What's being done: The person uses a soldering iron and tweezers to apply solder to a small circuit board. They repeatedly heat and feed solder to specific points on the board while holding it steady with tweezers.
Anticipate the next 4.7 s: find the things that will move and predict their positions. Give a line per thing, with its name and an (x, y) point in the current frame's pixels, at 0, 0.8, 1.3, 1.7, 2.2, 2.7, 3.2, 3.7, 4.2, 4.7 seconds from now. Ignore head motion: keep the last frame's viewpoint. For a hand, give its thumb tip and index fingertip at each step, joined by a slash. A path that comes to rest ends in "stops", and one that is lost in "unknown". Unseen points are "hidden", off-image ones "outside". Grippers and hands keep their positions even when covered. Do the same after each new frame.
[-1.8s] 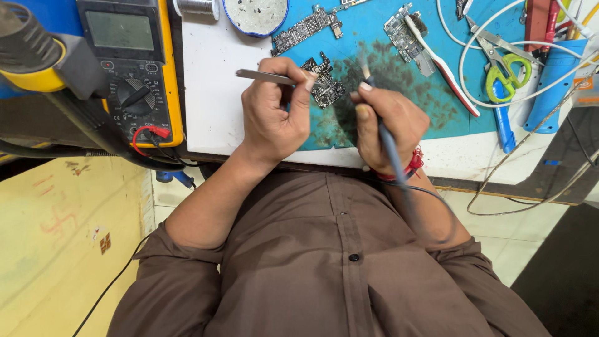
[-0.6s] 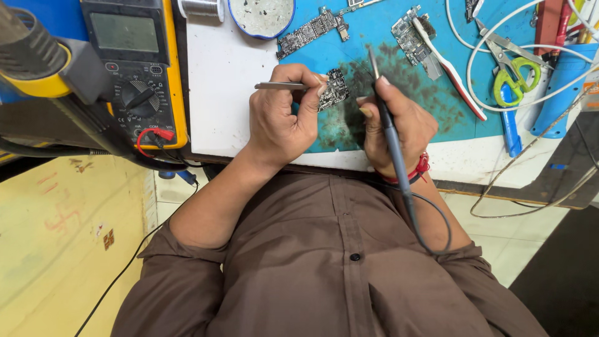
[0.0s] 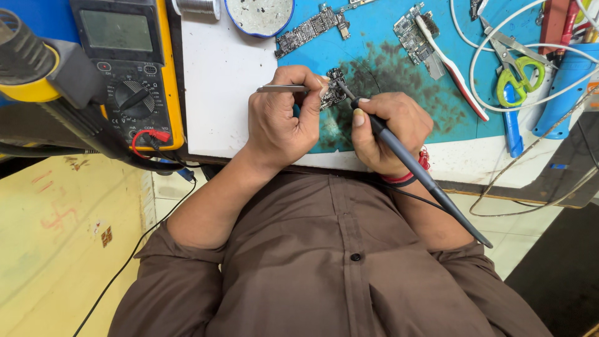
grey soldering iron: (395, 145) (393, 147) (392, 148) (392, 148) (368, 137) (400, 139) (390, 143) (387, 142) (394, 139) (345, 122)
metal tweezers: (291, 88) (292, 89) (291, 88) (292, 89) (284, 89) (261, 85) (274, 106) (274, 107) (266, 103) (259, 86)
left hand: (324, 84)/(314, 81) (324, 85)/(315, 82) (323, 83)/(314, 82) (323, 82)/(313, 81) (317, 84)/(304, 77) (299, 83)/(286, 78) (303, 99)/(293, 95) (304, 99)/(294, 95) (298, 96)/(286, 90) (294, 82)/(278, 72)
right hand: (359, 107)/(366, 104) (359, 110)/(366, 107) (358, 110)/(365, 106) (360, 112)/(367, 109) (347, 106)/(358, 81) (361, 105)/(368, 101) (348, 112)/(357, 108) (346, 110)/(356, 107) (356, 104)/(362, 96) (322, 112)/(332, 75)

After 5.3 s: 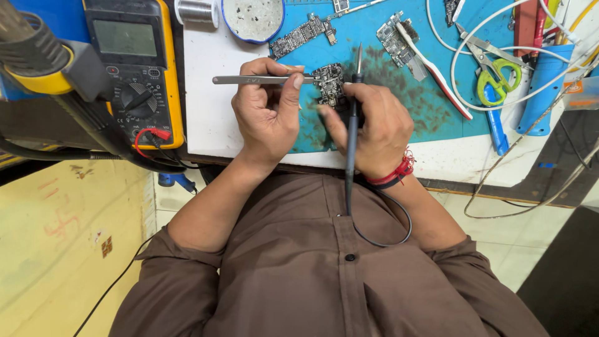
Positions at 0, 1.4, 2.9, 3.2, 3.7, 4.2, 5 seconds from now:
grey soldering iron: (353, 129) (393, 135) stops
metal tweezers: (264, 80) (278, 87) stops
left hand: (297, 76)/(284, 69) (306, 81)/(297, 79) stops
right hand: (326, 107)/(350, 87) (354, 104)/(361, 102) stops

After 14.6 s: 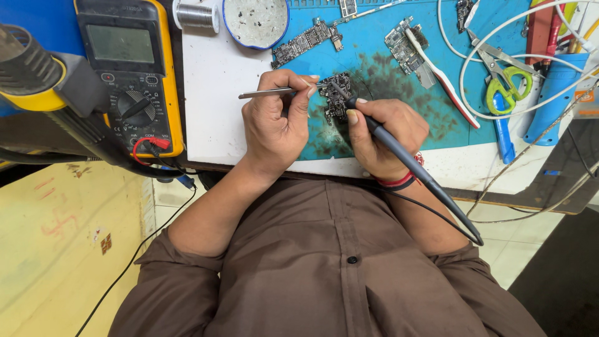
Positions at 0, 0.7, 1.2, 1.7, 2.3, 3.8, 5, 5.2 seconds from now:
grey soldering iron: (390, 142) (389, 144) (388, 144) (395, 146) (350, 111) (442, 94) (423, 119) (421, 118)
metal tweezers: (281, 91) (281, 91) (281, 91) (278, 86) (256, 62) (247, 88) (280, 91) (280, 91)
small black circuit board: (337, 96) (337, 96) (337, 96) (337, 96) (333, 84) (342, 99) stops
left hand: (309, 85)/(301, 82) (309, 84)/(301, 81) (311, 84)/(300, 81) (308, 82)/(296, 78) (288, 61)/(276, 50) (278, 84)/(269, 74) (312, 88)/(306, 86) (313, 88)/(307, 86)
right hand: (352, 108)/(362, 105) (352, 107)/(362, 105) (352, 108)/(360, 106) (363, 100)/(369, 92) (336, 99)/(344, 61) (412, 74)/(406, 59) (371, 99)/(378, 99) (369, 99)/(376, 99)

